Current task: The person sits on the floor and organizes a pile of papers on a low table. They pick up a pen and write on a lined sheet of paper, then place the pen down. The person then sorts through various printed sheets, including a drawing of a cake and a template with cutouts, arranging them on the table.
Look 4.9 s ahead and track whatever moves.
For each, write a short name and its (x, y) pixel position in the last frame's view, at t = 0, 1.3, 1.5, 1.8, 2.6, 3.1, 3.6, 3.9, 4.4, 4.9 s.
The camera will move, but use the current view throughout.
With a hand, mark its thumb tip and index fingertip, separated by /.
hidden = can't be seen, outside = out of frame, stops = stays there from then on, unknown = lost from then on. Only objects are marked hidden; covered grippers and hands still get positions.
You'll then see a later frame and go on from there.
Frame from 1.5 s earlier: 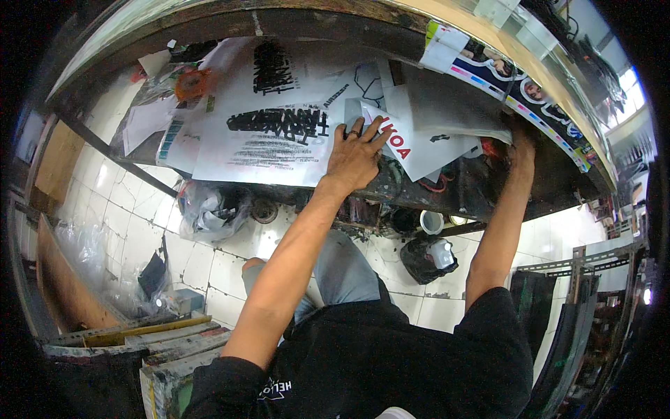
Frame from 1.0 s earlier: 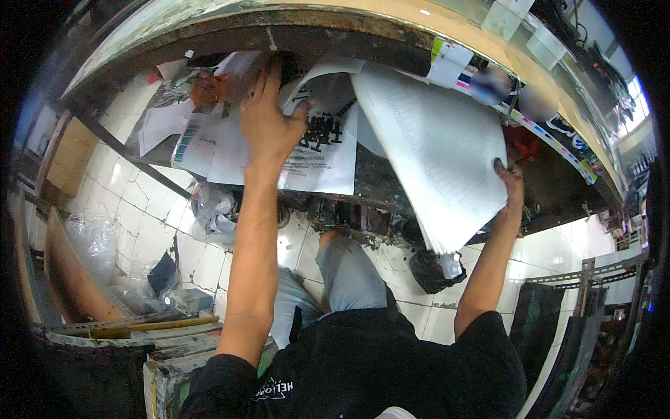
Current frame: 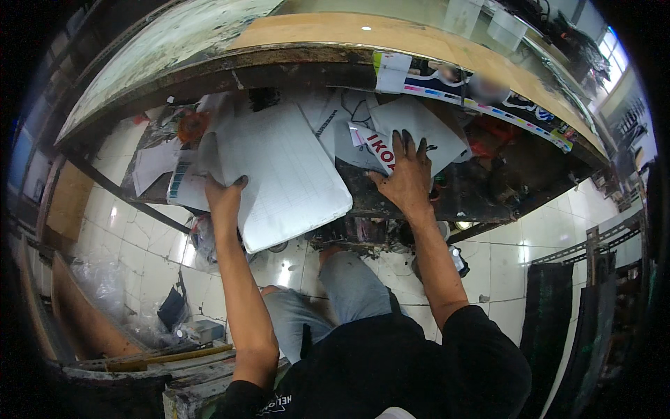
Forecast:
sheet with pink lettering: (359, 135) (379, 191) (392, 196) (429, 120) (442, 101) (442, 101) (442, 101) (442, 101) hidden hidden
translucent sheet with black outline drawing: (354, 120) (354, 120) (354, 120) (354, 120) (354, 120) (354, 120) (354, 120) (340, 121) (410, 96) hidden
flat white strip: hidden (378, 131) (378, 131) (378, 131) (367, 122) (366, 104) (363, 104) (377, 124) stops
left hand: (245, 178)/(218, 164) (337, 198)/(339, 171) (333, 199)/(328, 163) (330, 239)/(328, 210) (289, 295)/(283, 288) stops
right hand: (382, 162)/(400, 137) (439, 183)/(430, 167) (430, 170)/(421, 158) (474, 101)/(477, 90) (384, 140)/(389, 118) (391, 125)/(394, 106) (396, 134)/(385, 106) (405, 157)/(400, 146) (474, 92)/(479, 82) (482, 100)/(488, 88)

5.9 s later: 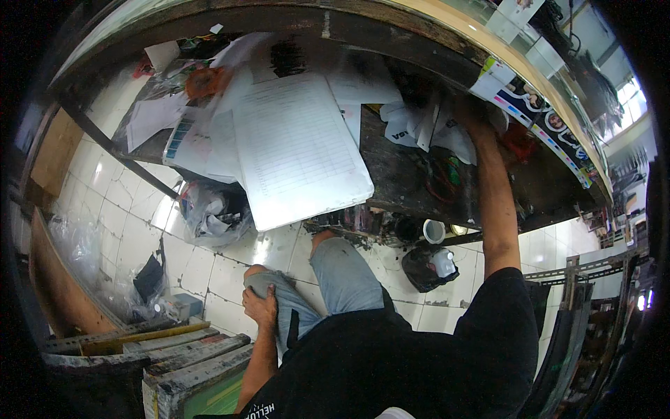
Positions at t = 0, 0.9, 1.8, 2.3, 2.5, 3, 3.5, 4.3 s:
black pen: hidden hidden hidden hidden hidden hidden (302, 93) (326, 101)
right hand: (447, 93)/(451, 84) (354, 95)/(356, 90) (394, 100)/(408, 90) (387, 114)/(388, 102) (383, 118)/(382, 104) (382, 79)/(386, 80) (270, 108)/(270, 105) (297, 103)/(292, 102)

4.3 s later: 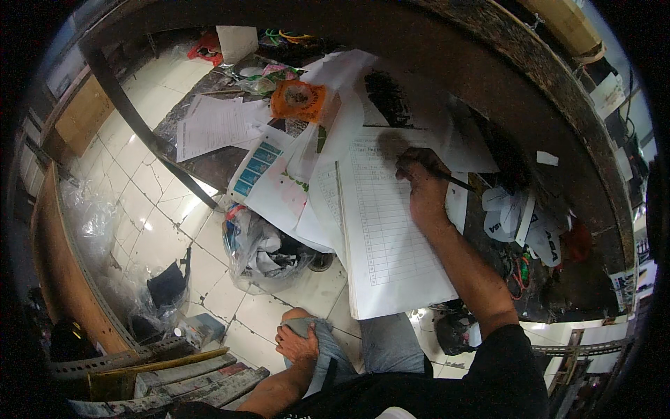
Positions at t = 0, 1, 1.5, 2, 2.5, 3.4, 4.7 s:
black pen: (442, 175) (447, 176) (413, 180) (409, 182) (409, 181) (412, 180) (415, 178)
right hand: (409, 166)/(403, 163) (421, 160)/(420, 153) (379, 187)/(383, 183) (373, 191)/(381, 188) (374, 193)/(383, 191) (378, 191)/(385, 188) (381, 190)/(389, 187)

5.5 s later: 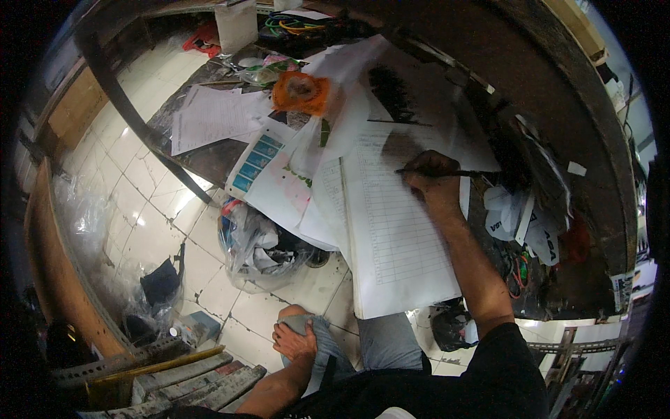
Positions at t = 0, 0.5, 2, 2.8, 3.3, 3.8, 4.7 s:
black pen: (438, 173) (450, 175) (452, 178) stops
right hand: (407, 179)/(407, 173) (423, 184)/(426, 179) (417, 184)/(426, 176) (421, 184)/(427, 177) (423, 183)/(431, 172) (422, 183)/(430, 177) (427, 181)/(433, 180)

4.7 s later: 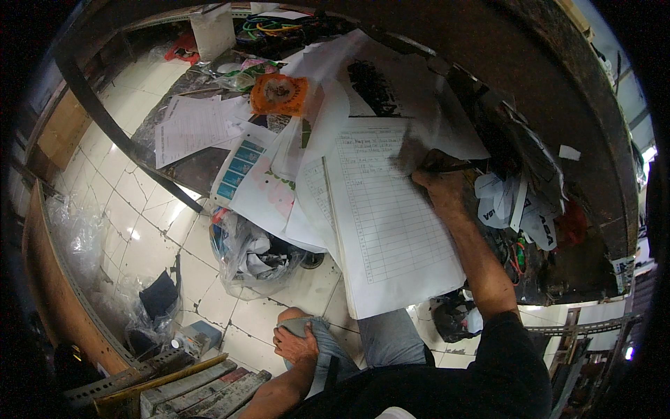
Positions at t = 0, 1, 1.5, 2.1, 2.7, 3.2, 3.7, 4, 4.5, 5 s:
black pen: (445, 169) (449, 172) (452, 169) (460, 161) (455, 153) (459, 146) (430, 161) (418, 166) (411, 175) (412, 175)
right hand: (416, 174)/(422, 173) (415, 179)/(427, 158) (420, 175)/(429, 165) (435, 164)/(436, 161) (433, 160)/(431, 150) (435, 148)/(437, 137) (407, 168)/(406, 160) (391, 175)/(393, 171) (383, 183)/(387, 179) (382, 182)/(387, 178)

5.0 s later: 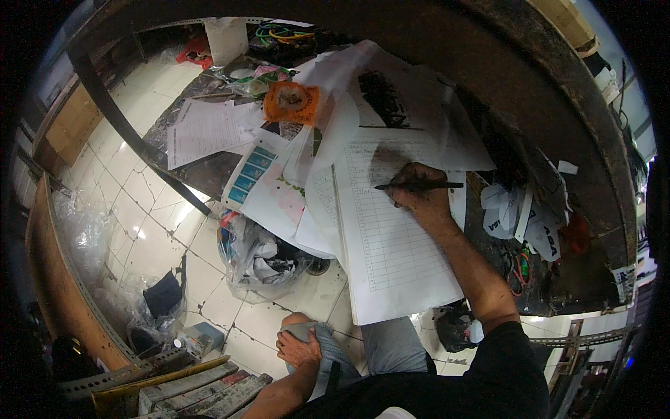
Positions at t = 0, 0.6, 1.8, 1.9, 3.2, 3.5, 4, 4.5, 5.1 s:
black pen: (420, 185) (420, 187) (423, 187) (423, 187) (425, 184) (432, 183) (432, 183) (436, 182) (478, 192)
right hand: (391, 192)/(396, 187) (390, 191)/(396, 189) (393, 194)/(400, 192) (394, 193)/(400, 192) (396, 191)/(406, 189) (401, 191)/(407, 185) (401, 188)/(411, 187) (408, 181)/(415, 180) (448, 190)/(450, 187)

